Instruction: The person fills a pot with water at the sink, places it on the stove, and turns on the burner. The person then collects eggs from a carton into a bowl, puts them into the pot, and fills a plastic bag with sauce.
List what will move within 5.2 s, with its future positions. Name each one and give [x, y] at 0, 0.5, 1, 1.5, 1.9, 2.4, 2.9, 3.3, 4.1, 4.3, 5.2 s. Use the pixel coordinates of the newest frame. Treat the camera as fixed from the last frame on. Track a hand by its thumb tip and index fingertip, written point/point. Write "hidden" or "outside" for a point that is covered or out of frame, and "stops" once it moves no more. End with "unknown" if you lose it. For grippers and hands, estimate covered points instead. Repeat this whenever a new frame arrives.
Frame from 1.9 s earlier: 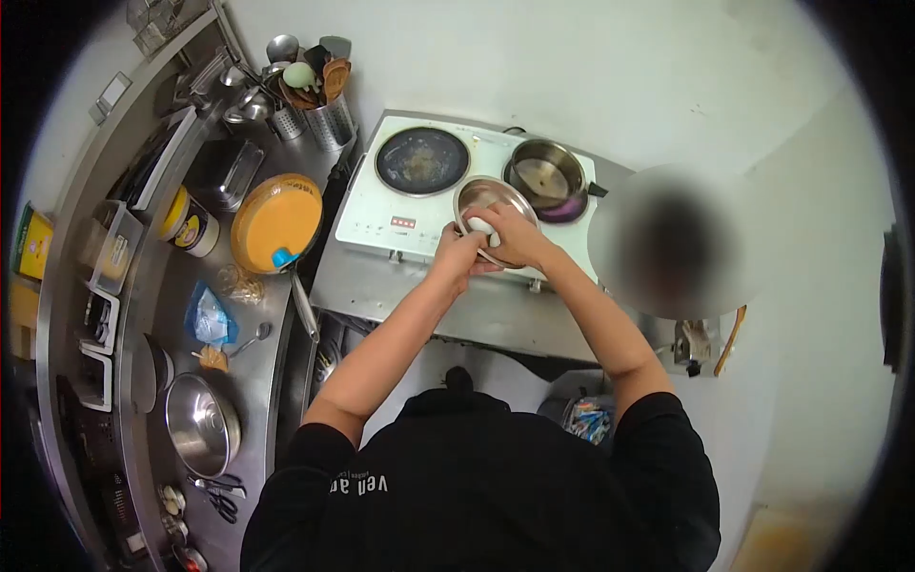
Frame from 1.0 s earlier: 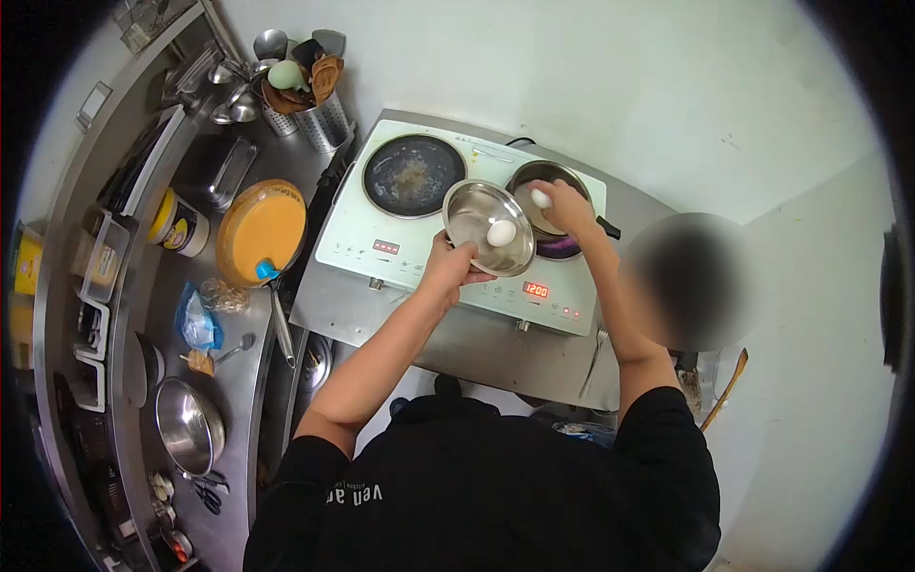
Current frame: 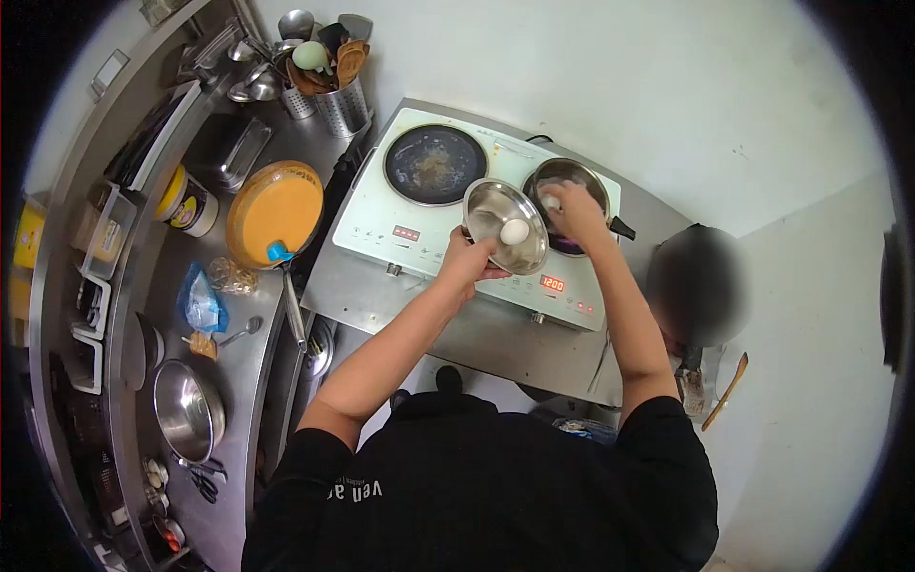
small steel bowl: [505, 226] [518, 225] [498, 234] [434, 293] [298, 439] [199, 547] [197, 551] [187, 539] [220, 563] outside outside
white egg: [515, 230] [556, 195] [564, 196] hidden hidden hidden hidden hidden hidden hidden hidden
left hand: [496, 244]/[480, 230] [506, 244]/[489, 229] [486, 248]/[462, 233] [419, 298]/[412, 277] [289, 419]/[297, 402] [223, 541]/[221, 535] [210, 541]/[220, 538] [272, 556]/[280, 562] [241, 555]/[239, 552] outside outside
right hand: [554, 214]/[543, 188] [553, 209]/[558, 186] [566, 206]/[570, 190] [571, 189]/[575, 175] [570, 181]/[584, 167] [250, 361]/[236, 339] [208, 514]/[197, 512] [224, 545]/[214, 553] [193, 540]/[194, 559] [238, 542]/[233, 546] outside

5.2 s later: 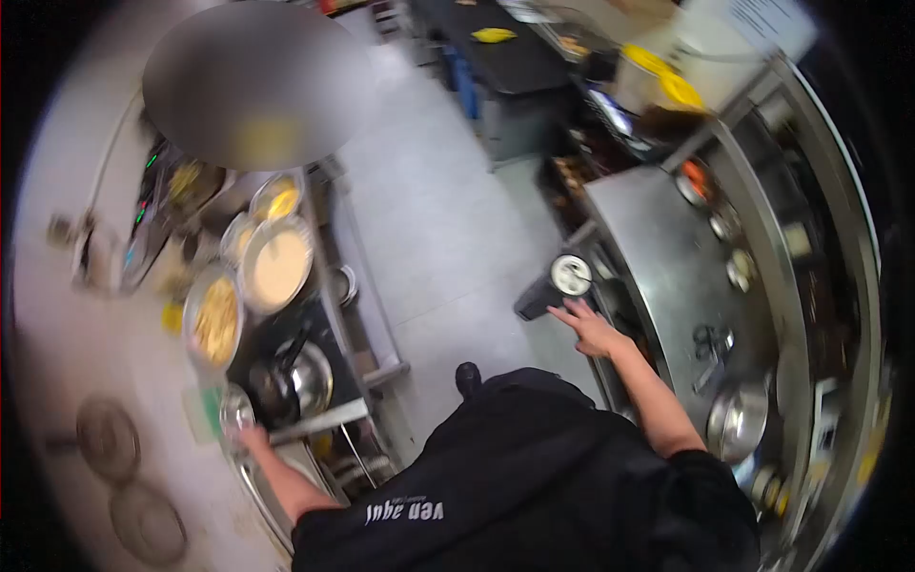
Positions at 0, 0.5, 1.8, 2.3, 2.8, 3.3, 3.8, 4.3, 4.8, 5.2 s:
clear plastic bag: hidden hidden [747, 476] [758, 484] [749, 497] [758, 501] [766, 506] [750, 515] [751, 529] [748, 528]
left hand: [253, 424]/[241, 422] [478, 268]/[460, 243] [736, 496]/[739, 499] [751, 490]/[762, 485] [748, 490]/[755, 482] [754, 478]/[766, 468] [766, 508]/[763, 504] [757, 499]/[759, 496] [758, 519]/[760, 521] [755, 527]/[759, 525]
right hand: [583, 345]/[554, 311] [635, 449]/[636, 439] [738, 482]/[737, 481] [759, 489]/[754, 494] [769, 501]/[761, 504] [766, 523]/[766, 517] [769, 514]/[765, 514] [752, 532]/[752, 528] [744, 548]/[745, 542] [736, 531]/[741, 529]

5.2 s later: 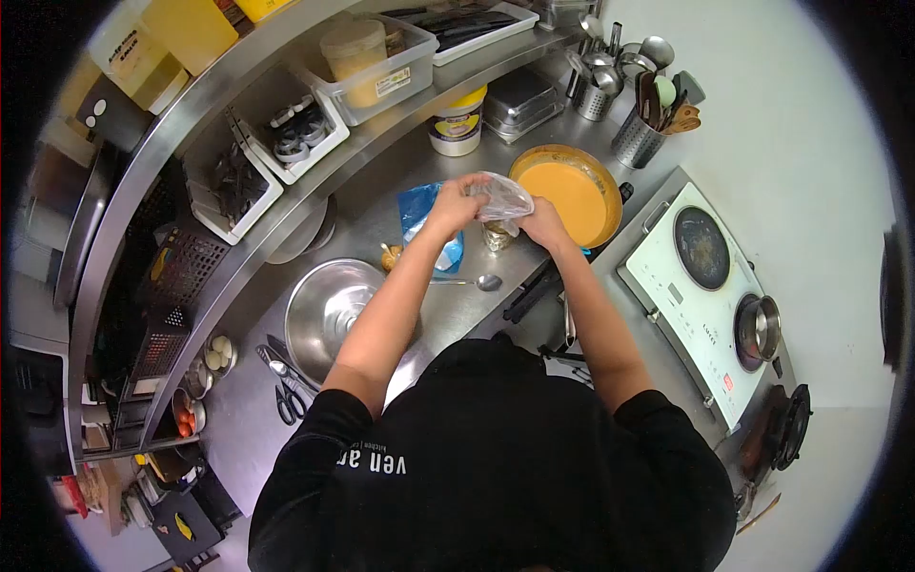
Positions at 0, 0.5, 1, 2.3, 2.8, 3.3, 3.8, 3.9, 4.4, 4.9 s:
clear plastic bag: [499, 199] [493, 205] [496, 213] stops
blue measuring scoop: [553, 234] [553, 234] [553, 234] [553, 231] [562, 215] [554, 201] [534, 212] [535, 209] [544, 203] [516, 199]
left hand: [488, 198]/[488, 181] [493, 212]/[484, 193] [487, 226]/[483, 198] [492, 240]/[492, 224] [489, 247]/[490, 229] [482, 223]/[463, 210] [478, 225]/[475, 213] [480, 224]/[476, 213] [490, 225]/[482, 217] [491, 228]/[484, 218]
right hand: [511, 219]/[507, 202] [516, 221]/[511, 214] [511, 212]/[511, 207] [574, 235]/[574, 233] [578, 219]/[581, 217] [570, 211]/[569, 207] [556, 217]/[552, 225] [559, 214]/[554, 223] [569, 211]/[564, 219] [547, 210]/[547, 204]

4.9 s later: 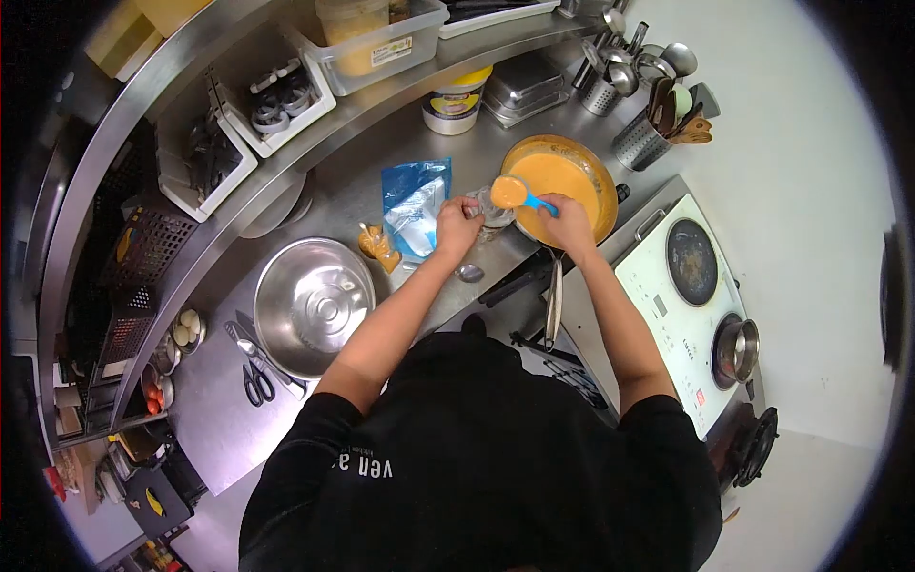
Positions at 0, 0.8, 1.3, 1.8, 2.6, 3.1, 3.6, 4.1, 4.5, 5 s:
blue measuring scoop: [510, 192] [541, 184] [542, 211] [547, 205] [544, 202] [513, 191] [504, 187] [544, 209] [533, 218] [539, 218]
right hand: [542, 208]/[543, 201] [561, 210]/[560, 205] [561, 223]/[561, 219] [569, 220]/[569, 214] [565, 218]/[567, 213] [544, 213]/[542, 203] [532, 213]/[532, 203] [561, 222]/[561, 221] [552, 229]/[548, 223] [559, 231]/[557, 224]

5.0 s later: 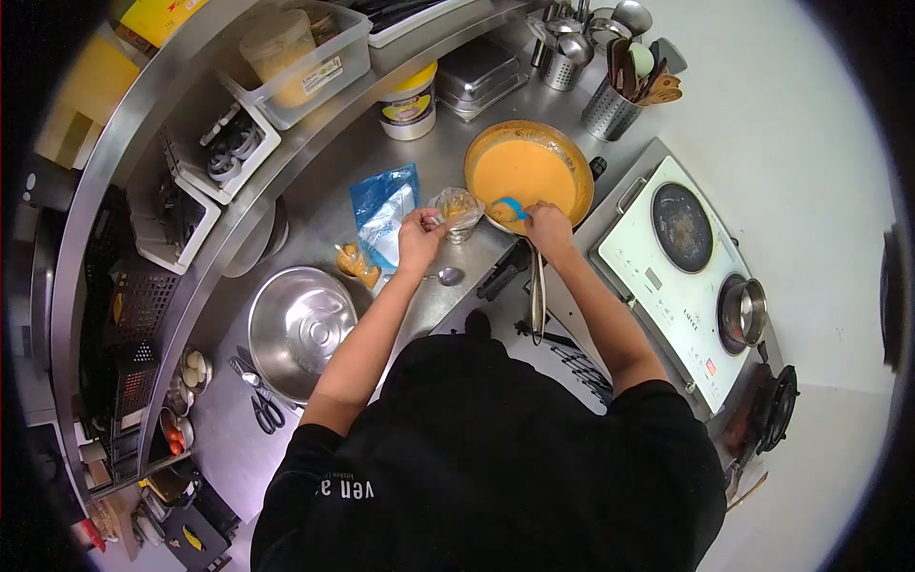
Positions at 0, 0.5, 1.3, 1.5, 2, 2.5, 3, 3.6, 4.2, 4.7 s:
clear plastic bag: [456, 210] [456, 210] [456, 210] [456, 210] [456, 211] [457, 208] [453, 212] [453, 209] [447, 202] [444, 189]
blue measuring scoop: [508, 210] [513, 205] [504, 209] [500, 212] [486, 183] [458, 195] [480, 184] [493, 204] [506, 225] [506, 225]
left hand: [447, 227]/[434, 215] [447, 228]/[435, 215] [446, 228]/[434, 215] [444, 228]/[433, 214] [444, 228]/[432, 214] [445, 227]/[434, 213] [443, 228]/[434, 211] [444, 194]/[446, 184] [446, 182]/[441, 170] [449, 178]/[410, 123]
right hand: [531, 220]/[528, 213] [535, 218]/[534, 216] [525, 219]/[522, 215] [520, 222]/[517, 217] [522, 204]/[518, 197] [502, 213]/[496, 204] [523, 208]/[516, 196] [462, 212]/[468, 173] [475, 182]/[471, 166] [439, 155]/[432, 133]

